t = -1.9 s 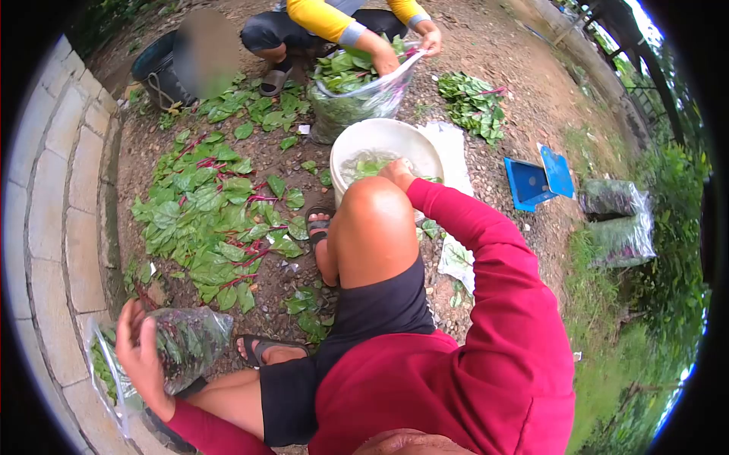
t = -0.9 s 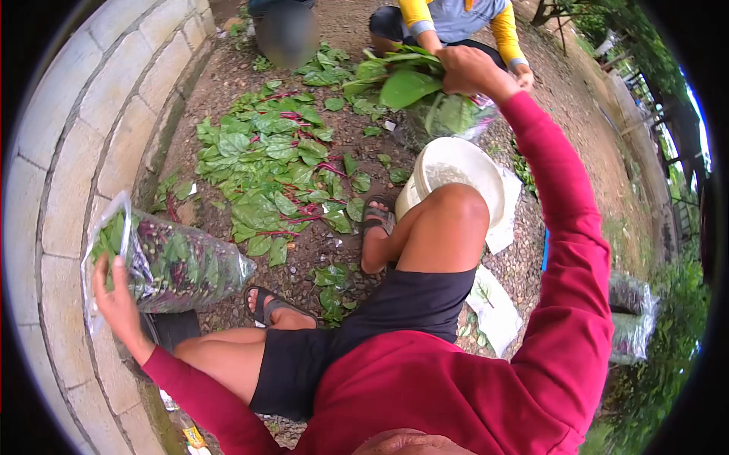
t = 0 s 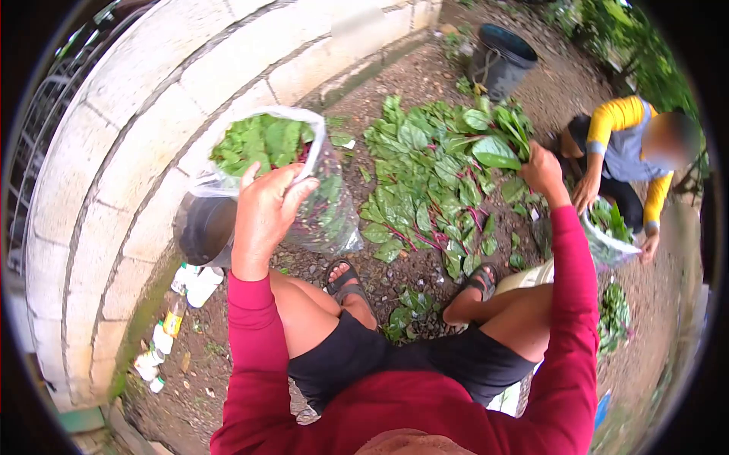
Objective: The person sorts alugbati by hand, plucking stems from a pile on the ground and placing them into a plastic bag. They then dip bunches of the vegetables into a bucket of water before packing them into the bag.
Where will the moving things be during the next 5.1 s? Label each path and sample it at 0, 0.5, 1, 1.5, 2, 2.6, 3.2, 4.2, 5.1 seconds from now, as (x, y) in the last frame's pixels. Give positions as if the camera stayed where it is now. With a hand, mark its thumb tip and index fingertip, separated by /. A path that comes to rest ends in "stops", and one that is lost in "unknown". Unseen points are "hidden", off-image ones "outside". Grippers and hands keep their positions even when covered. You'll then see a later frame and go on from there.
bunch of alugbati: (499, 135) (474, 118) (237, 47) (237, 158) (278, 166) (264, 143) (264, 143) (269, 126) (265, 147)
clear plastic bag of alugbati: (294, 185) (281, 187) (293, 183) (317, 201) (308, 186) (285, 190) (282, 185) (292, 183) (289, 185)
left hand: (310, 183)/(301, 172) (198, 125)/(188, 117) (236, 127)/(228, 115) (221, 109)/(229, 107) (241, 107)/(245, 108) (213, 140)/(203, 138) (190, 139)/(191, 146) (299, 154)/(297, 127) (261, 174)/(246, 143)
right hand: (522, 165)/(528, 154) (502, 148)/(502, 141) (271, 60)/(274, 62) (263, 151)/(270, 156) (318, 159)/(291, 133) (297, 136)/(289, 122) (341, 132)/(345, 126) (328, 102)/(328, 110) (327, 119)/(330, 104)

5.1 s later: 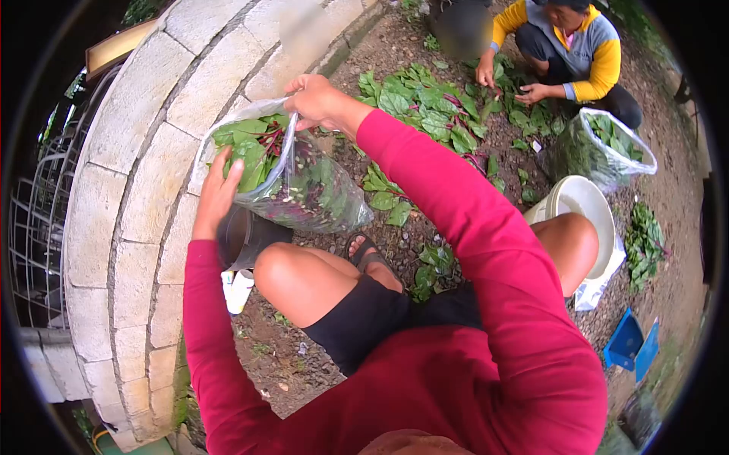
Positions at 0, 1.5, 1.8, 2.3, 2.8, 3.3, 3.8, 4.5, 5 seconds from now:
left hand: (246, 168)/(230, 149) (410, 218)/(398, 196) (411, 206)/(405, 197) (409, 207)/(402, 202) (420, 208)/(411, 193) (409, 176)/(405, 163) (419, 175)/(423, 152) (434, 177)/(431, 170) (447, 180)/(436, 179)
right hand: (283, 107)/(285, 95) (442, 197)/(441, 186) (437, 206)/(439, 207) (436, 213)/(438, 210) (464, 177)/(468, 173) (462, 154)/(464, 151) (460, 159)/(459, 160) (464, 158)/(466, 155) (462, 148)/(463, 145)

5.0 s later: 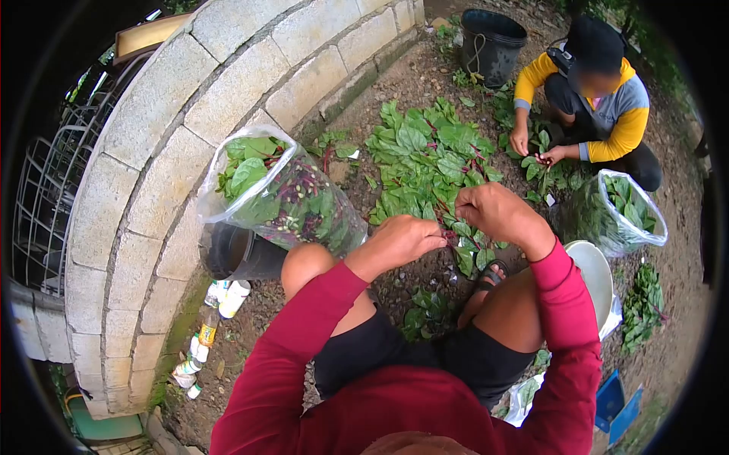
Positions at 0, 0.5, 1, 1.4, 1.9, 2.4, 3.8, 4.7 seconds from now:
left hand: (443, 243)/(433, 239) (442, 251)/(434, 239) (435, 242)/(440, 235) (436, 247)/(439, 240) (425, 240)/(444, 227) (431, 235)/(446, 218) (440, 244)/(431, 204) (388, 249)/(387, 239)
right hand: (464, 214)/(466, 210) (467, 213)/(468, 210) (477, 214)/(480, 213) (476, 214)/(478, 211) (476, 215)/(478, 211) (479, 214)/(481, 210) (485, 216)/(480, 193) (490, 221)/(490, 221)

